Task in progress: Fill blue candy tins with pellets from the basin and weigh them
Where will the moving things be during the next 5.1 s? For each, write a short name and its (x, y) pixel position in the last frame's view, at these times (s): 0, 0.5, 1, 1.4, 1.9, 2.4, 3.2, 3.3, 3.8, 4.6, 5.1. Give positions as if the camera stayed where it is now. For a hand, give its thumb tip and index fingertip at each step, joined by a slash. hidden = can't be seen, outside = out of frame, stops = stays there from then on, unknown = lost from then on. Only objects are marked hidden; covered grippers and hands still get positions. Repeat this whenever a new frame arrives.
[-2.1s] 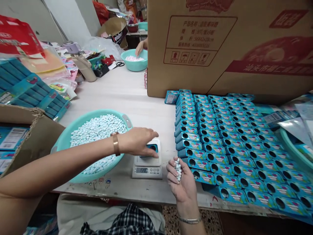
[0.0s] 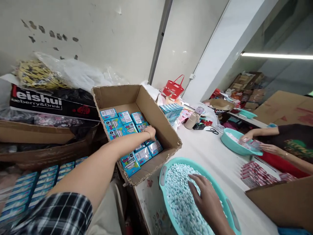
blue candy tin: (155, 148) (153, 150) (154, 147) (199, 172) outside (213, 228) (192, 183) (191, 180) (198, 181) (197, 180) (197, 184)
blue candy tin: (149, 140) (147, 137) (146, 136) (165, 162) outside outside (190, 188) (190, 186) (197, 184) (194, 185) (194, 190)
left hand: (157, 134)/(155, 131) (158, 131)/(156, 129) (156, 127)/(155, 121) (163, 164)/(168, 143) outside outside (189, 194)/(193, 176) (191, 193)/(191, 179) (200, 192)/(200, 173) (197, 195)/(198, 173) (201, 199)/(200, 176)
right hand: (189, 181)/(187, 176) (151, 140)/(153, 140) (156, 146)/(159, 141) (206, 187)/(214, 176) outside outside/(237, 234) (210, 189)/(211, 180) (209, 183)/(209, 176) (212, 176)/(212, 179) (213, 174)/(211, 176) (214, 176)/(211, 176)

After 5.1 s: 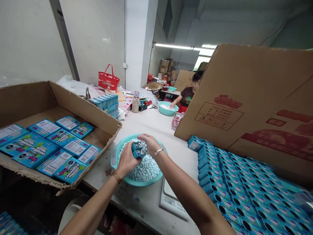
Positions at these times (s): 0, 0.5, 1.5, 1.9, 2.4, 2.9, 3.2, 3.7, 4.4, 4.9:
blue candy tin: (138, 148) (136, 147) (140, 143) (138, 142) (142, 147) (135, 151) (131, 151) (152, 165) (176, 177) (173, 180)
blue candy tin: (136, 153) (135, 151) (138, 146) (137, 147) (142, 153) (133, 158) (131, 158) (155, 174) (180, 182) (147, 200)
handful of pale blue pellets: hidden hidden hidden hidden hidden hidden hidden (154, 151) (160, 139) (158, 142)
left hand: (140, 155)/(136, 141) (136, 156)/(136, 143) (142, 149)/(137, 138) (142, 151)/(136, 138) (144, 159)/(142, 144) (138, 163)/(134, 145) (137, 163)/(131, 144) (162, 185)/(154, 156) (184, 189)/(183, 174) (151, 205)/(149, 191)
right hand: (140, 135)/(140, 136) (148, 138)/(148, 138) (142, 131)/(142, 131) (142, 131)/(141, 132) (146, 135)/(145, 139) (155, 140)/(153, 144) (142, 167)/(142, 162) (151, 141)/(152, 143) (158, 133)/(158, 134) (156, 135)/(157, 137)

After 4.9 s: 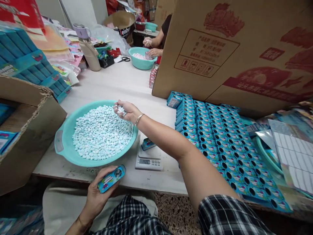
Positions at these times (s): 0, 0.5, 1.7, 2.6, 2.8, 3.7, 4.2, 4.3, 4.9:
blue candy tin: (148, 144) (148, 144) (156, 138) (153, 142) (153, 142) (153, 141) (153, 141) (153, 141) (156, 140)
blue candy tin: (112, 179) (117, 167) stops
handful of pale blue pellets: (120, 111) (112, 112) (166, 131) (195, 134) (194, 140) (173, 131) (178, 130) (181, 132) (185, 150)
left hand: (117, 180)/(115, 169) (111, 183)/(102, 170) (159, 143)/(161, 133) (149, 136)/(146, 120) (143, 131)/(145, 119) (158, 131)/(157, 126) (147, 131)/(148, 124) (147, 133)/(148, 126) (152, 144)/(159, 140)
right hand: (117, 101)/(116, 104) (109, 100)/(108, 104) (174, 117)/(170, 124) (200, 125)/(199, 130) (199, 130)/(197, 135) (182, 119)/(176, 125) (182, 121)/(180, 126) (185, 124)/(184, 128) (186, 143)/(187, 146)

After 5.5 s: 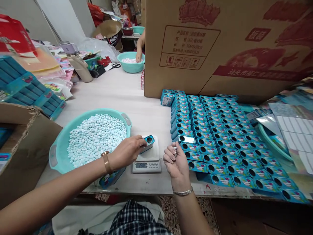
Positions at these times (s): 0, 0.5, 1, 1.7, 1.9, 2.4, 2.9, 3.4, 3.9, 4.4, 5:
blue candy tin: (146, 144) (142, 145) (142, 145) (142, 145) (142, 145) (162, 122) (166, 100) (165, 103) stops
blue candy tin: (112, 178) (112, 178) (112, 178) (112, 178) (112, 178) (112, 178) (112, 178) (110, 184) (108, 189) (144, 157) (149, 145)
handful of pale blue pellets: (175, 151) (176, 155) (177, 159) (170, 157) (176, 161) (171, 161) (167, 160) (163, 167) (164, 174) (176, 158) (173, 141)
left hand: (144, 146)/(147, 147) (163, 161)/(172, 161) (147, 136)/(154, 130) (156, 141)/(166, 135) (141, 136)/(160, 139) (158, 123)/(159, 119) (165, 96)/(160, 85) (101, 187)/(120, 202) (112, 180)/(114, 186) (146, 150)/(145, 155) (123, 158)/(125, 132)
right hand: (175, 142)/(176, 147) (169, 144)/(170, 145) (177, 148)/(178, 151) (170, 144)/(172, 146) (176, 147)/(177, 150) (172, 149)/(171, 153) (169, 151)/(166, 154) (163, 155)/(166, 159) (165, 159)/(167, 164) (177, 147)/(179, 150) (176, 131)/(175, 133)

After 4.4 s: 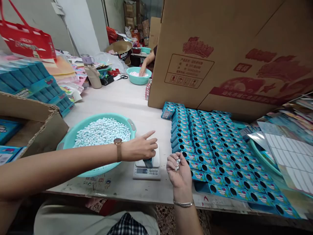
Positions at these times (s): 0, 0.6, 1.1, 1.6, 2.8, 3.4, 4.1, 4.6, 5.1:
blue candy tin: (148, 160) (152, 150) (152, 150) (153, 150) (152, 152) stops
handful of pale blue pellets: (178, 163) (174, 148) (166, 136) (157, 135) (173, 142) (159, 139) hidden hidden hidden
left hand: (151, 153)/(150, 158) (131, 157)/(135, 134) (154, 164)/(144, 137) (158, 157)/(152, 135) (118, 154)/(116, 143) (134, 158)/(133, 147) (93, 153)/(85, 143) (81, 156)/(66, 148) (90, 164)/(83, 154)
right hand: (178, 153)/(180, 156) (178, 139)/(177, 140) (169, 124)/(167, 129) (161, 125)/(158, 130) (176, 135)/(174, 134) (162, 131)/(162, 131) (130, 134)/(126, 133) (90, 146)/(90, 147) (128, 126)/(125, 130)

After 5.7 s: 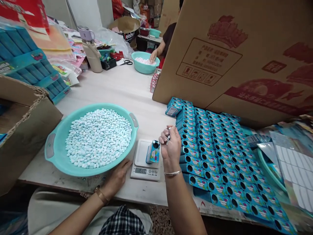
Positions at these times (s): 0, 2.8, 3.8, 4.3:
handful of pale blue pellets: (168, 136) (181, 156) hidden hidden
left hand: (123, 170)/(134, 161) (141, 148)/(161, 143) (149, 96)/(146, 79) outside
right hand: (172, 125)/(170, 127) (185, 145)/(178, 145) (143, 137)/(138, 138) (56, 132)/(67, 133)

